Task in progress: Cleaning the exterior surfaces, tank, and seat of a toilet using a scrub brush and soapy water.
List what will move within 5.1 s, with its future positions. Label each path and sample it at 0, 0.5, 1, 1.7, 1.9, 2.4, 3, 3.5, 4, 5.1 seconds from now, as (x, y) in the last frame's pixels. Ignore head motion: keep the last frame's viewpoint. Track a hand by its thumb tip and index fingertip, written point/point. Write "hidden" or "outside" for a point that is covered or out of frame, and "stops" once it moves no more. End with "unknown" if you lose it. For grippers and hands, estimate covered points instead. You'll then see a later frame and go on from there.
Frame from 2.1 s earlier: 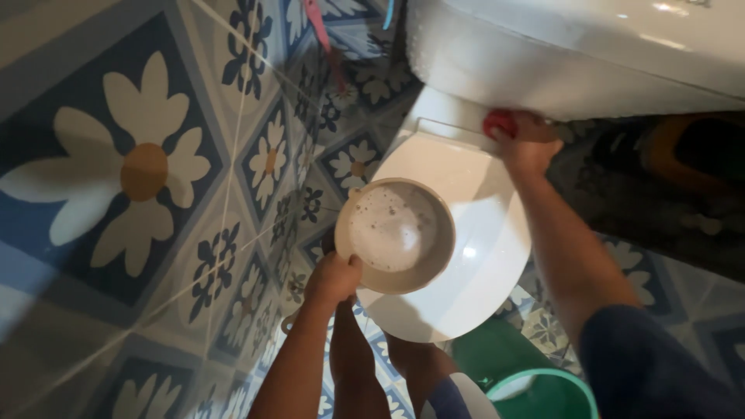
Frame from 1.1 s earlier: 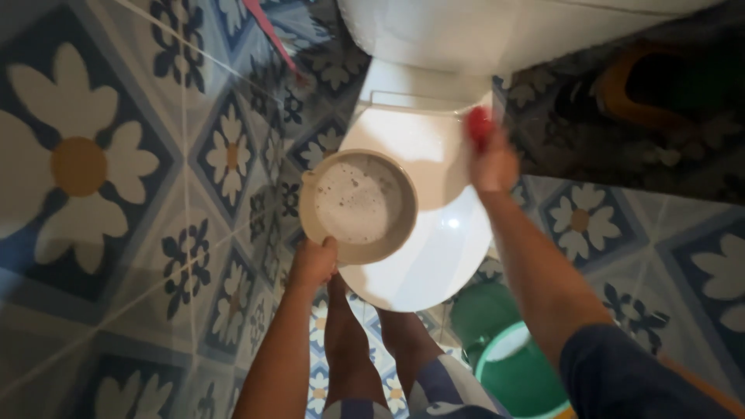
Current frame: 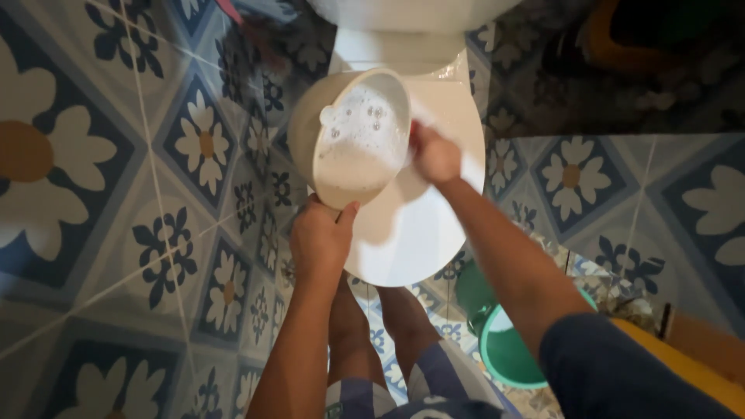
beige plastic water dipper: (352, 140) (286, 166) (255, 200) (267, 200) (269, 199) (295, 190) (339, 200) (362, 209) (391, 218) (372, 208)
red scrub brush: (414, 137) (364, 195) (329, 173) (334, 162) (336, 247) (354, 247) (400, 255) (412, 271) (414, 266) (427, 177)
left hand: (358, 204)/(332, 202) (312, 223)/(316, 239) (268, 249)/(274, 264) (277, 251)/(281, 269) (279, 251)/(283, 270) (299, 244)/(300, 267) (336, 250)/(332, 269) (365, 257)/(361, 275) (399, 270)/(383, 270) (391, 259)/(375, 263)
right hand: (413, 137)/(421, 125) (366, 200)/(363, 187) (326, 178)/(316, 160) (342, 176)/(347, 166) (338, 248)/(331, 235) (362, 254)/(357, 230) (412, 267)/(409, 250) (417, 271)/(416, 257) (423, 274)/(419, 256) (434, 192)/(432, 180)

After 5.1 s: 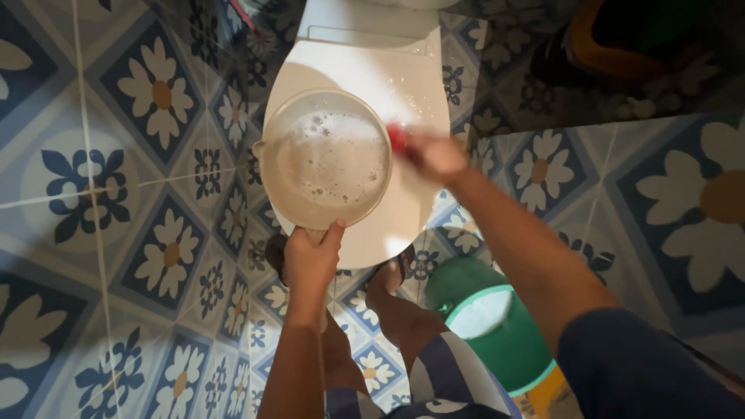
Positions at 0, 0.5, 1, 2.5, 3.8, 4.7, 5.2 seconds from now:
beige plastic water dipper: (326, 159) (287, 168) (263, 176) (222, 76) (238, 67) (238, 49) (249, 49)
red scrub brush: (399, 140) (386, 175) (361, 188) (434, 31) (451, 39) (430, 14) (351, 15)
left hand: (341, 219)/(325, 223) (306, 222)/(309, 235) (283, 227)/(287, 246) (234, 150)/(236, 160) (247, 138)/(246, 155) (247, 123)/(245, 138) (252, 118)/(248, 127)
right hand: (405, 157)/(404, 144) (393, 184)/(380, 169) (367, 188)/(360, 183) (431, 42)/(421, 19) (444, 47)/(451, 27) (431, 18)/(432, 8) (339, 21)/(339, 15)

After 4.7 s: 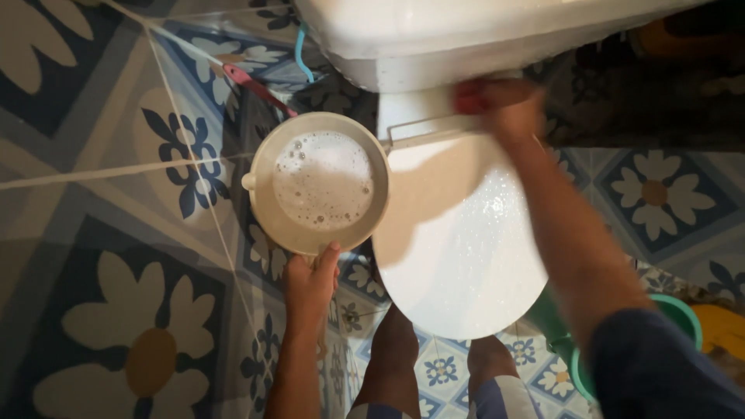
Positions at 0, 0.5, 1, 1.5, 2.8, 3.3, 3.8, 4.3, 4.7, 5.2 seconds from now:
beige plastic water dipper: (319, 184) (327, 182) (369, 188) (424, 194) (501, 253) (479, 250) (443, 245) (446, 246) (450, 243) (430, 264)
red scrub brush: (475, 98) (398, 113) (547, 131) (549, 155) (573, 259) (533, 243) (538, 206) (533, 291) (538, 229) (534, 277)
left hand: (336, 246)/(335, 256) (340, 240)/(336, 245) (377, 248)/(375, 258) (433, 255)/(427, 266) (510, 310)/(486, 295) (500, 307)/(477, 298) (454, 285)/(456, 307) (459, 286)/(460, 308) (463, 286)/(464, 308) (439, 310)/(440, 335)
right hand: (476, 101)/(475, 92) (389, 121)/(388, 116) (542, 129)/(545, 121) (547, 147)/(541, 142) (578, 271)/(580, 247) (534, 254)/(535, 234) (531, 214)/(540, 193) (529, 286)/(530, 270) (532, 232)/(534, 217) (532, 273)/(537, 265)

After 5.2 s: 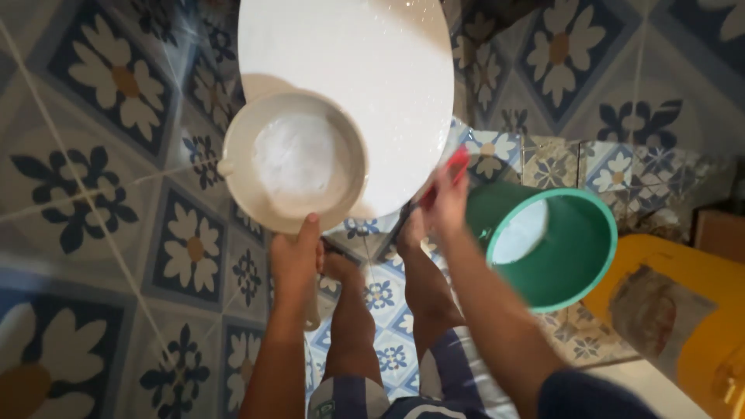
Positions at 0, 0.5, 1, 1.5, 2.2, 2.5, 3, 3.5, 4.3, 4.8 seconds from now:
beige plastic water dipper: (294, 162) (261, 197) (252, 216) (220, 235) (167, 266) (161, 271) (162, 264) (159, 251) (164, 216) (176, 214)
red scrub brush: (446, 175) (365, 214) (243, 231) (216, 238) (191, 142) (181, 103) (189, 107) (194, 68) (214, 75) (225, 79)
left hand: (310, 214)/(316, 241) (281, 246)/(286, 267) (262, 276)/(255, 271) (237, 291)/(237, 282) (202, 315)/(213, 319) (200, 322)/(205, 321) (202, 313)/(201, 308) (195, 303)/(202, 298) (195, 279)/(196, 269) (202, 279)/(203, 267)
right hand: (441, 170)/(450, 162) (371, 207)/(366, 208) (261, 247)/(249, 215) (229, 227)/(196, 226) (254, 224)/(245, 214) (201, 157)/(185, 137) (207, 139)/(187, 98) (203, 105)/(189, 69) (231, 74)/(219, 25) (224, 104)/(213, 78)

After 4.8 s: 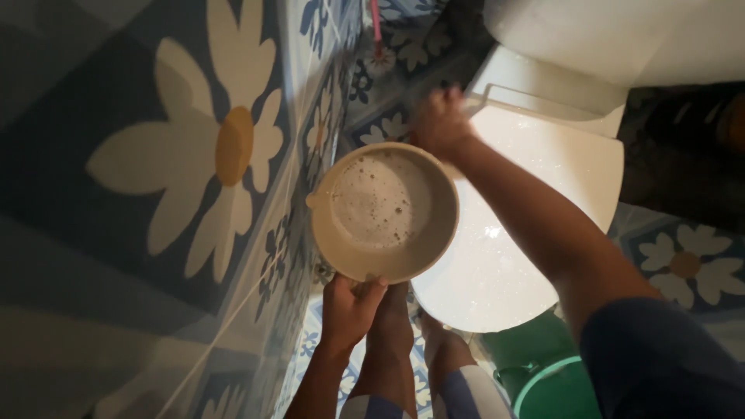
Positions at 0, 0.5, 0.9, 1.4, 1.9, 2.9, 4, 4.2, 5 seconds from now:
beige plastic water dipper: (384, 213) (381, 213) (378, 214) (377, 202) (388, 202) (412, 216) (410, 226) (418, 231) outside
red scrub brush: (433, 122) (466, 94) (452, 104) (493, 97) (604, 133) (477, 267) (574, 271) (643, 262) outside
white toilet lid: (514, 216) (514, 216) (514, 216) (514, 216) (514, 216) (514, 216) (523, 184) (544, 168) outside
left hand: (382, 279)/(373, 266) (377, 279)/(370, 265) (379, 277)/(368, 262) (375, 266)/(367, 258) (384, 263)/(377, 249) (411, 284)/(403, 285) (411, 315)/(403, 316) (413, 340)/(403, 347) (516, 124)/(472, 148)
right hand: (418, 138)/(422, 115) (428, 120)/(450, 86) (421, 126)/(444, 95) (465, 112)/(494, 86) (583, 132)/(628, 126) (458, 275)/(465, 246) (618, 259)/(579, 255) (702, 247)/(645, 251) outside

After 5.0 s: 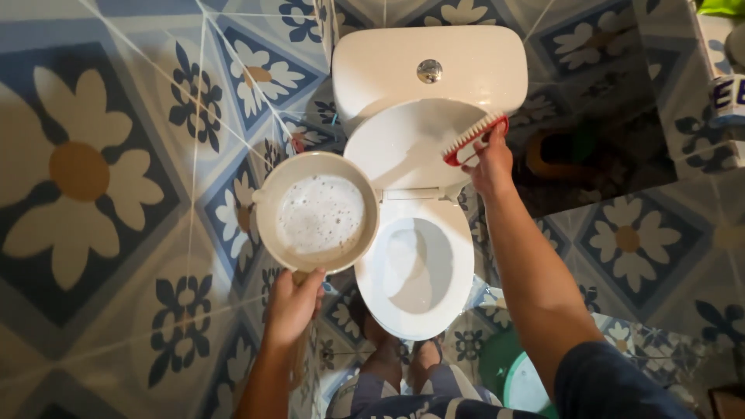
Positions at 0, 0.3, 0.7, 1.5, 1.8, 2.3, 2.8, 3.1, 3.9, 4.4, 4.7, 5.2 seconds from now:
beige plastic water dipper: (317, 213) (327, 201) (360, 203) (360, 210) (327, 233) (321, 233) (309, 233) (314, 234) (322, 228) (342, 224) (377, 226) (421, 225)
red scrub brush: (475, 140) (466, 141) (435, 159) (473, 132) (351, 154) (365, 145) (356, 151) (353, 200) (455, 133) (378, 173) (368, 222) (410, 238)
left hand: (321, 270)/(319, 278) (328, 252)/(327, 258) (354, 250)/(352, 257) (361, 255)/(356, 257) (335, 270)/(331, 273) (323, 270)/(320, 267) (313, 266)/(311, 267) (316, 268)/(314, 267) (322, 264)/(320, 262) (343, 264)/(337, 258) (371, 269)/(363, 263) (418, 265)/(404, 258)
right hand: (502, 125)/(486, 125) (489, 127)/(475, 126) (431, 149)/(428, 161) (449, 135)/(487, 119) (352, 164)/(358, 142) (364, 154)/(372, 137) (355, 160)/(359, 142) (363, 203)/(352, 191) (440, 146)/(462, 124) (378, 188)/(382, 165) (382, 229)/(370, 215) (420, 241)/(412, 231)

